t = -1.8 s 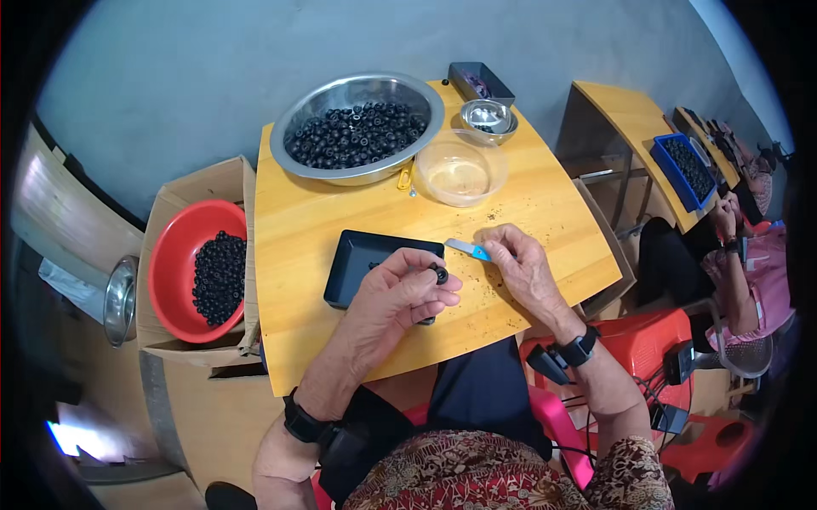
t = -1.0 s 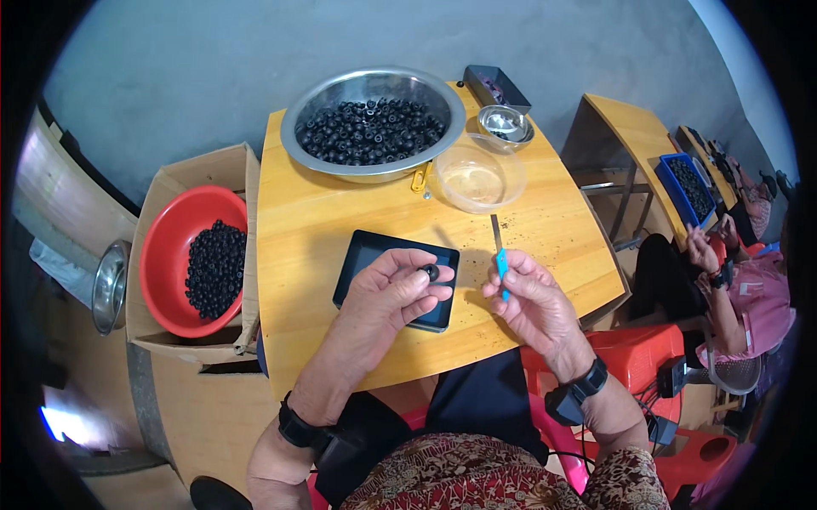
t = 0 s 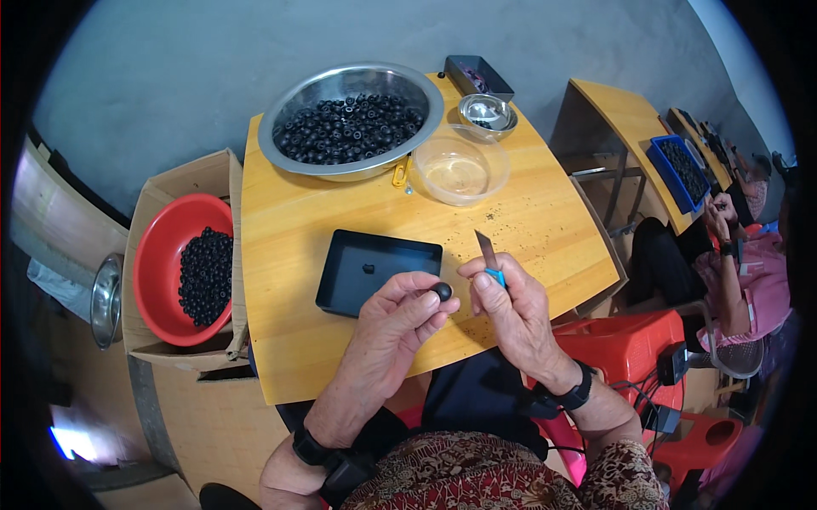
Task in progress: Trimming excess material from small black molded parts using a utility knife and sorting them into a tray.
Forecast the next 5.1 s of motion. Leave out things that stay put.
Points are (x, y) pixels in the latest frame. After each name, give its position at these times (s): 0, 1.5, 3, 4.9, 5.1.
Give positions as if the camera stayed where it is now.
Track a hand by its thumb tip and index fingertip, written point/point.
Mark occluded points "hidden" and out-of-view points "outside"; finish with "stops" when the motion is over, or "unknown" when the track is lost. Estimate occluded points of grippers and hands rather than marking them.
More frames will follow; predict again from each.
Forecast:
small black molded part: (442, 292) (458, 301) (461, 315) (466, 300) (466, 297)
blue-handled utility knife: (493, 268) (489, 313) (479, 321) (499, 306) (498, 302)
left hand: (431, 298)/(434, 279) (448, 306)/(447, 298) (450, 319)/(451, 312) (456, 313)/(456, 292) (458, 312)/(456, 292)
right hand: (477, 283)/(466, 273) (488, 320)/(497, 305) (482, 323)/(483, 309) (474, 314)/(474, 292) (473, 313)/(471, 289)

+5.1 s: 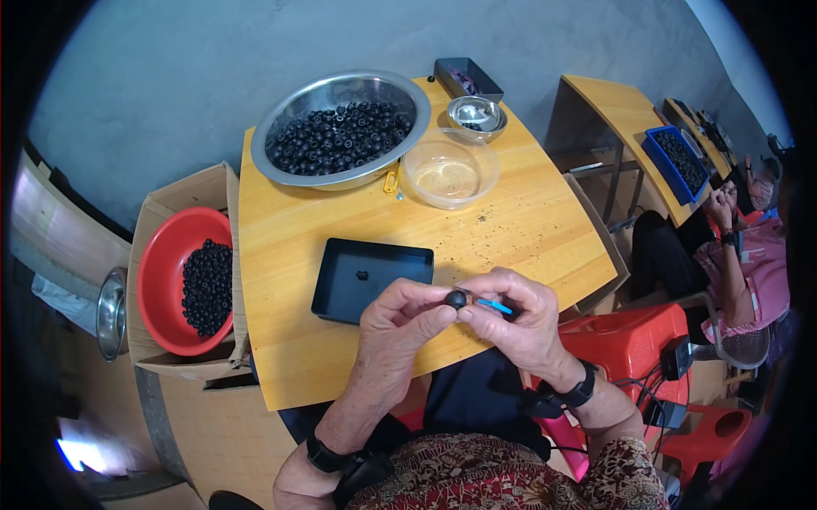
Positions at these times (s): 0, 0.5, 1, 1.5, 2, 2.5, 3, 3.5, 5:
blue-handled utility knife: (488, 303) (478, 303) (490, 302) (487, 303) (494, 300) (475, 309) (471, 313) (499, 304) (520, 296)
left hand: (449, 315)/(445, 294) (442, 309)/(440, 290) (447, 316)/(441, 304) (439, 308)/(444, 297) (438, 305)/(438, 298) (436, 306)/(443, 300) (441, 315)/(442, 311) (440, 308)/(438, 304) (443, 306)/(439, 303)
right hand: (464, 315)/(461, 292) (479, 307)/(479, 283) (467, 318)/(463, 293) (465, 322)/(458, 293) (486, 309)/(483, 277) (480, 321)/(476, 293) (487, 314)/(474, 293) (502, 315)/(504, 286) (483, 317)/(495, 264)

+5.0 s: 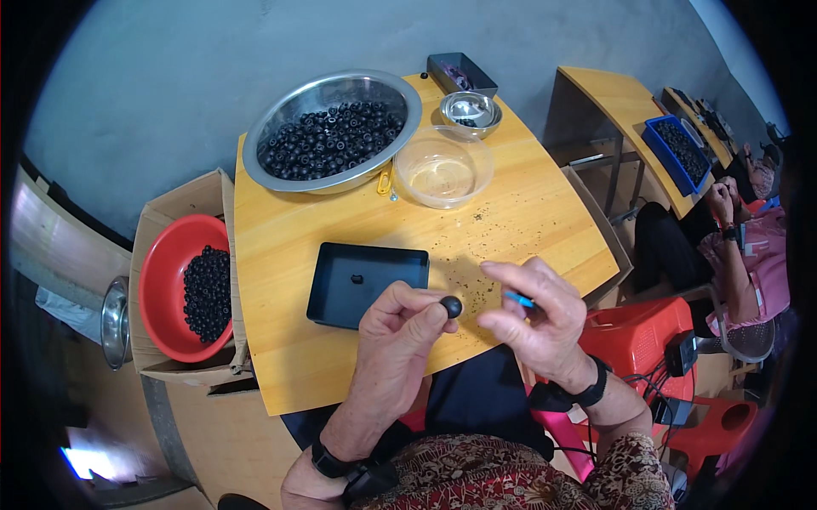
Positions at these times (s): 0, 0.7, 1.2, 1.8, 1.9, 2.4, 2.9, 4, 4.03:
blue-handled utility knife: (516, 298) (479, 332) (494, 299) (465, 302) (468, 300) (467, 308) (494, 290) (476, 322) (477, 320)
left hand: (436, 310)/(432, 307) (438, 306)/(436, 302) (432, 307)/(433, 297) (439, 316)/(428, 306) (443, 314)/(432, 307) (434, 308)/(428, 305) (439, 313)/(441, 306) (451, 306)/(447, 289) (451, 305)/(447, 289)
right hand: (478, 320)/(489, 266) (473, 322)/(466, 301) (484, 306)/(490, 275) (475, 312)/(472, 283) (475, 308)/(474, 279) (480, 314)/(475, 286) (472, 324)/(463, 277) (478, 318)/(467, 293) (477, 317)/(467, 293)

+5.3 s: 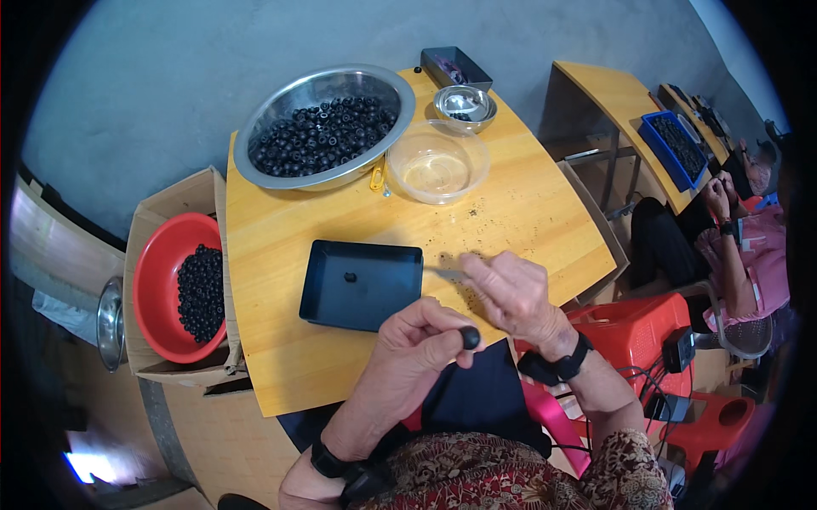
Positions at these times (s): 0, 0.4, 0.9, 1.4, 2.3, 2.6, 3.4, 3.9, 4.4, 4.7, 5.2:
small black molded part: (468, 338) (443, 303) (425, 295) (201, 266) hidden hidden hidden hidden hidden hidden hidden
blue-handled utility knife: (462, 277) (466, 317) (438, 330) (483, 283) (464, 237) (462, 238) (470, 240) stops
large steel bowl of black parts: (324, 127) (324, 127) (324, 127) (324, 127) (327, 128) (323, 136) (257, 136) (297, 122) (268, 152) (274, 159) (294, 146)
clear plastic bowl: (437, 163) (437, 163) (437, 163) (437, 163) (437, 163) (437, 163) (437, 163) (437, 163) (437, 163) (431, 163) (465, 107)
left hand: (442, 325)/(449, 316) (428, 308)/(429, 302) (417, 298)/(420, 296) (197, 268)/(194, 262) (273, 158)/(278, 171) (283, 185)/(288, 183) (234, 225)/(221, 200) (224, 193)/(241, 182) (229, 212)/(212, 188) (234, 210)/(219, 189) (243, 181)/(228, 180)
right hand: (481, 285)/(476, 267) (452, 328)/(453, 286) (453, 324)/(438, 297) (476, 280)/(473, 271) (473, 247)/(469, 232) (459, 252)/(455, 231) (381, 156)/(376, 160) (379, 139)/(377, 136) (334, 155)/(331, 162) (435, 140)/(446, 132) (493, 124)/(487, 106)

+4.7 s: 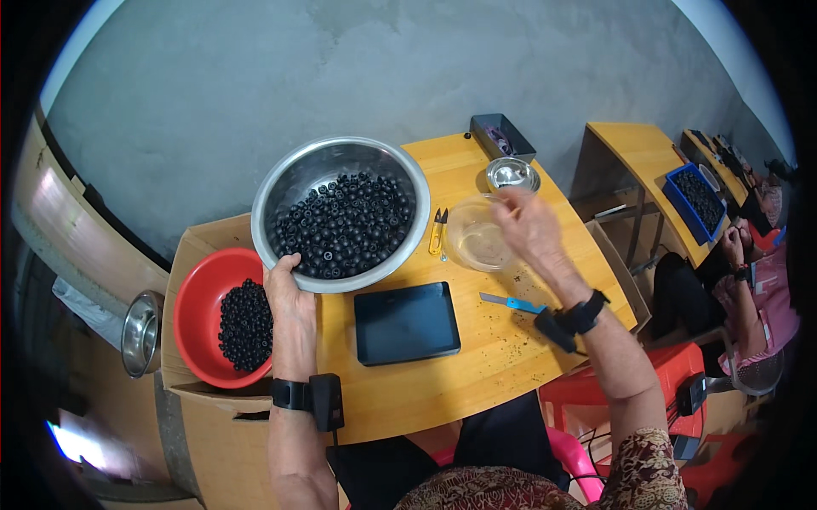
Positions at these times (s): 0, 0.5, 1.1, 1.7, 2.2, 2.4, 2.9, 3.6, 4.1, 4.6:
large steel bowl of black parts: (341, 214) (363, 205) stops
clear plastic bowl: (486, 233) (515, 180) (376, 172) (379, 179) (356, 184) (362, 185) (367, 173) (437, 246) (433, 295) (411, 302)
scoopful of black molded parts: hidden hidden hidden hidden hidden (370, 203) (373, 182) (434, 256) (435, 294) (414, 332)
left hand: (299, 256)/(283, 233) (312, 232)/(293, 227) (379, 265)/(344, 203) (372, 263)/(346, 208) (387, 244)/(362, 207) (385, 227)/(353, 188) (346, 166)/(339, 137) (400, 379)/(399, 372) (419, 380)/(388, 329) (425, 378)/(360, 312)
right hand: (489, 212)/(497, 202) (538, 197)/(533, 178) (380, 178)/(348, 165) (378, 193)/(355, 169) (364, 201)/(365, 177) (370, 188)/(374, 165) (397, 156)/(398, 164) (479, 213)/(463, 200) (467, 280)/(459, 233) (451, 315)/(433, 263)

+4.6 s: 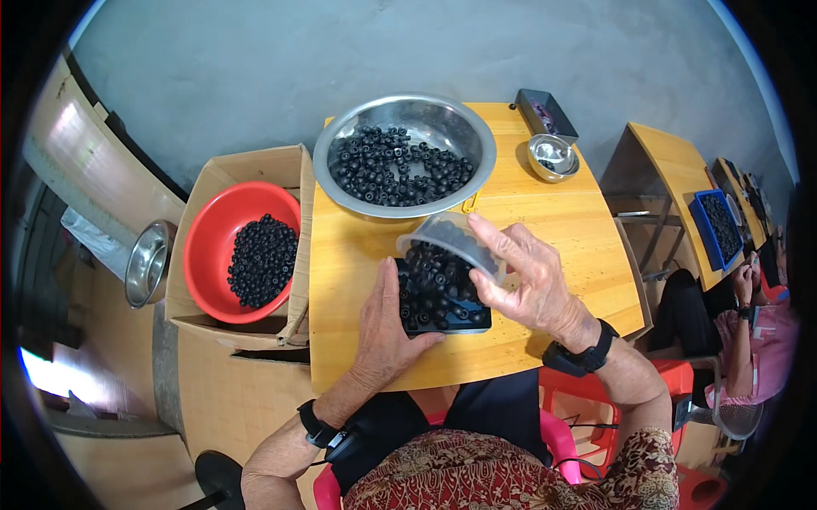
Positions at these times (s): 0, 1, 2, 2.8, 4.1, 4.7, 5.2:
large steel bowl of black parts: (405, 156) (405, 156) (400, 155) (359, 128) (384, 129) stops
clear plastic bowl: (453, 252) (470, 208) (525, 134) (505, 210) (515, 202) (456, 214) (429, 213)
left hand: (437, 337)/(385, 259) (449, 315)/(414, 252) (375, 207)/(376, 197) (334, 184)/(328, 177) (452, 252)/(448, 245) (340, 162)/(346, 179) (356, 156)/(362, 162)
right hand: (481, 275)/(475, 219) (520, 241)/(522, 176) (572, 127)/(557, 121) (545, 185)/(527, 197) (553, 197)/(535, 196) (493, 182)/(485, 206) (466, 183)/(463, 205)

